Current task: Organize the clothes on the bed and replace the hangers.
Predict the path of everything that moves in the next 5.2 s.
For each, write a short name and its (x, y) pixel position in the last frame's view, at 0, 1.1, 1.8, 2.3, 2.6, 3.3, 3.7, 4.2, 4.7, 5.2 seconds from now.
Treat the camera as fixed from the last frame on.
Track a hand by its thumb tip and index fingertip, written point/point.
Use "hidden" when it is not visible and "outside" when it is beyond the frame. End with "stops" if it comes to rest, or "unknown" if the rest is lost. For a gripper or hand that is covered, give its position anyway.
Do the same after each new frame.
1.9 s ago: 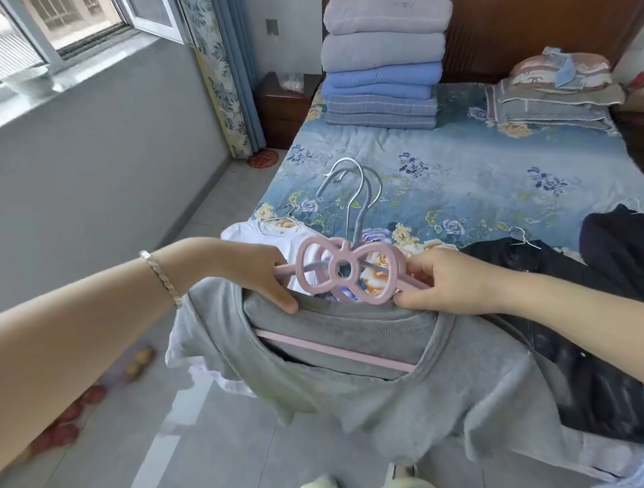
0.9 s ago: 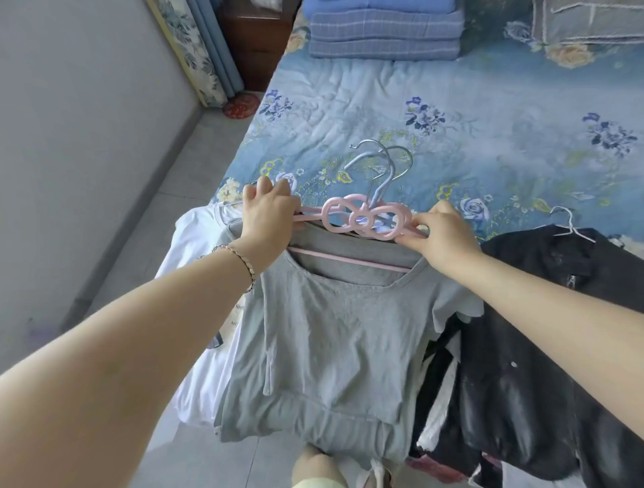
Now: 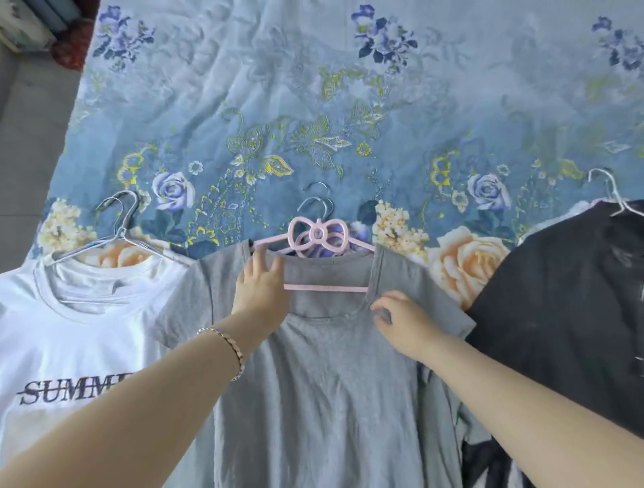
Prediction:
gray T-shirt on pink bow hanger: (322, 382) (272, 328) stops
black leather jacket on white hanger: (574, 322) (574, 322) (516, 361) outside outside outside outside outside outside outside
left hand: (274, 287)/(280, 256) outside/(643, 280) outside unknown
right hand: (376, 314)/(369, 307) outside outside unknown

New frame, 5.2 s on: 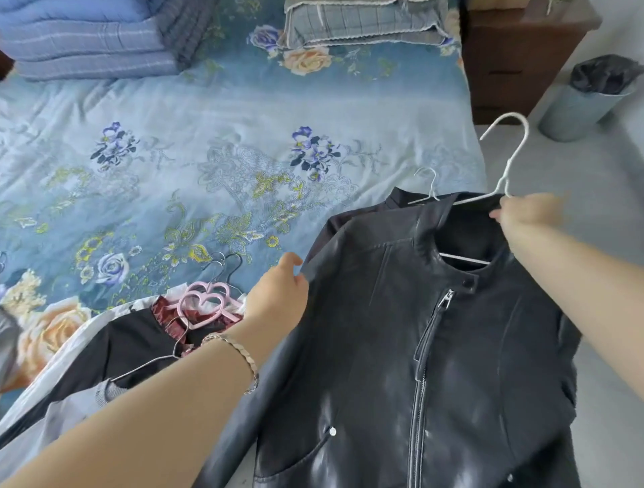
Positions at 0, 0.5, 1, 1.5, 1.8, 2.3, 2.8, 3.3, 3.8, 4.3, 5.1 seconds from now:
black leather jacket on white hanger: (418, 367) (414, 340) (414, 340) (414, 340) (359, 358) (153, 360) stops
gray patterned knit top on wire hanger: (60, 423) (60, 423) (60, 423) (60, 423) outside outside outside outside outside outside outside
left hand: (293, 272)/(299, 260) (272, 315)/(278, 312) (110, 429)/(118, 431) outside/(19, 446) (69, 408)/(76, 375) (67, 399)/(51, 415) outside outside outside outside outside
right hand: (501, 203)/(502, 211) (390, 297)/(381, 289) (233, 418)/(225, 421) (107, 471)/(138, 441) (188, 480)/outside (173, 448)/(187, 432) outside outside outside outside outside

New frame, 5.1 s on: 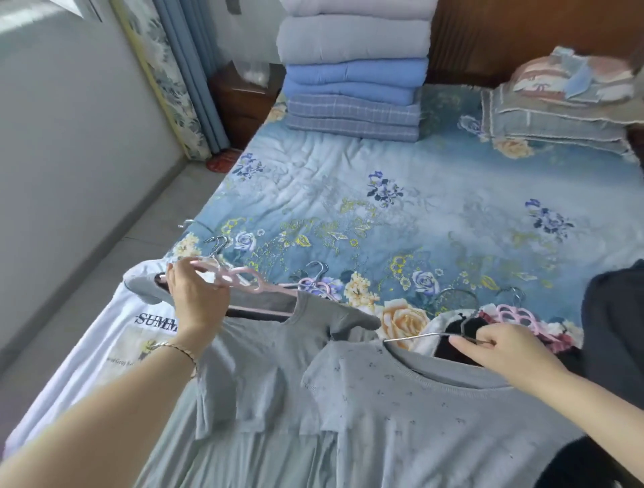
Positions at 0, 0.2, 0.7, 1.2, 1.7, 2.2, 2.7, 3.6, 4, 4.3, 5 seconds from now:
gray T-shirt on pink bow hanger: (257, 362) (233, 377) outside outside outside (261, 416) (278, 405) (247, 375) stops
gray patterned knit top on wire hanger: (443, 428) outside hidden hidden outside outside outside outside hidden hidden hidden
black top with red plaid trim on pink heart hanger: (511, 357) (511, 357) (511, 357) (511, 357) (511, 357) (511, 357) (511, 357) (511, 357) (511, 357) (511, 357) (530, 411)
left hand: (217, 277)/(206, 271) (170, 336)/(154, 326) unknown
right hand: (446, 338)/(500, 349) (495, 364)/(580, 411) unknown

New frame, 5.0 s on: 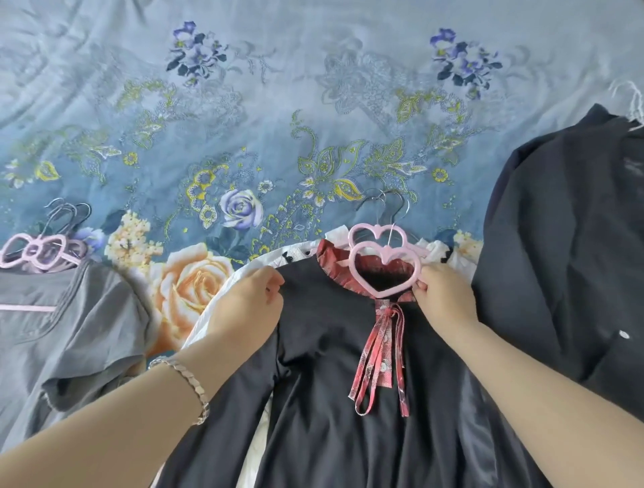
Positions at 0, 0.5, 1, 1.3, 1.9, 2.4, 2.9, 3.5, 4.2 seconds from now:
black top with red plaid trim on pink heart hanger: (367, 397) (359, 416) (352, 437) (338, 454) outside outside hidden hidden hidden
cream black-trimmed cardigan on pink heart hanger: (277, 262) (327, 270) (386, 316) outside hidden hidden hidden hidden hidden
left hand: (269, 285)/(280, 275) (292, 286)/(274, 260) (351, 281)/(303, 307) (90, 429)/outside unknown
right hand: (418, 285)/(424, 295) (440, 307)/(449, 324) (456, 373)/(470, 396) outside unknown

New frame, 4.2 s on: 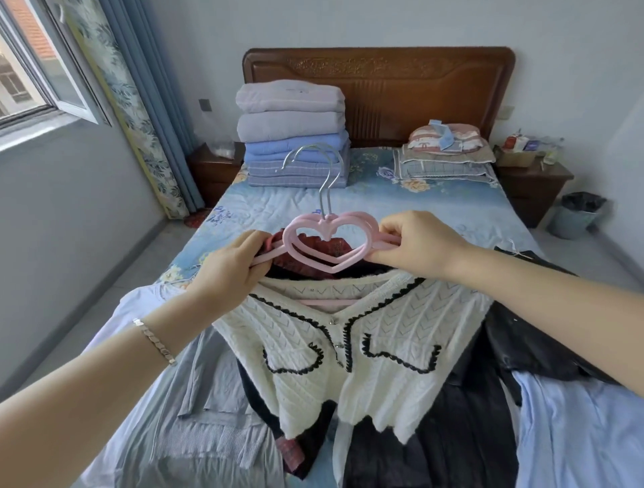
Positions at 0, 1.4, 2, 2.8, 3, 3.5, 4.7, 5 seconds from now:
black top with red plaid trim on pink heart hanger: (317, 264) (418, 320) (432, 293) (419, 292) (420, 289) (425, 294) (429, 295) (422, 292)
cream black-trimmed cardigan on pink heart hanger: (342, 357) (414, 383) (422, 330) (411, 317) (412, 313) (414, 320) (414, 322) (407, 318)
black patterned garment on wire hanger: (443, 443) (443, 443) (443, 443) (414, 314) (417, 305) (421, 297) (423, 302) (425, 300)
left hand: (276, 256)/(270, 248) (404, 306)/(395, 309) (401, 276)/(392, 292) (394, 281)/(391, 293) (395, 279)/(389, 291) (396, 282)/(386, 297) (396, 283)/(393, 301) (389, 281)/(385, 295)
right hand: (358, 252)/(399, 249) (436, 325)/(456, 324) (451, 294)/(448, 295) (432, 301)/(433, 303) (432, 290)/(443, 290) (424, 279)/(425, 282) (424, 290)/(418, 278) (419, 280)/(421, 282)

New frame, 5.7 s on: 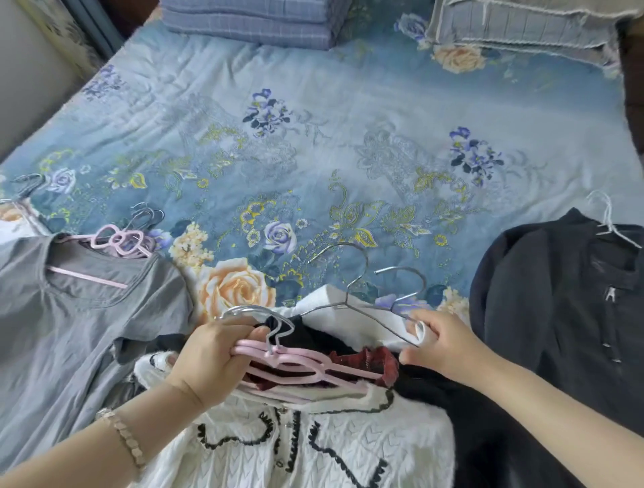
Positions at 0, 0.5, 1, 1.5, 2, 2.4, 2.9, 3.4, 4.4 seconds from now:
black top with red plaid trim on pink heart hanger: (357, 367) outside (278, 469) outside hidden hidden hidden hidden hidden
cream black-trimmed cardigan on pink heart hanger: (297, 448) outside outside outside hidden hidden hidden hidden hidden
black patterned garment on wire hanger: (433, 387) outside outside outside outside hidden hidden hidden hidden
white collared shirt on wire hanger: (352, 317) (338, 417) (407, 331) (441, 302) hidden hidden hidden hidden hidden
left hand: (254, 328)/(260, 352) outside (105, 400)/(135, 431) (3, 430)/outside unknown
right hand: (389, 355)/(416, 342) (367, 376)/(461, 461) (453, 246)/(470, 286) (501, 175)/(519, 222) unknown

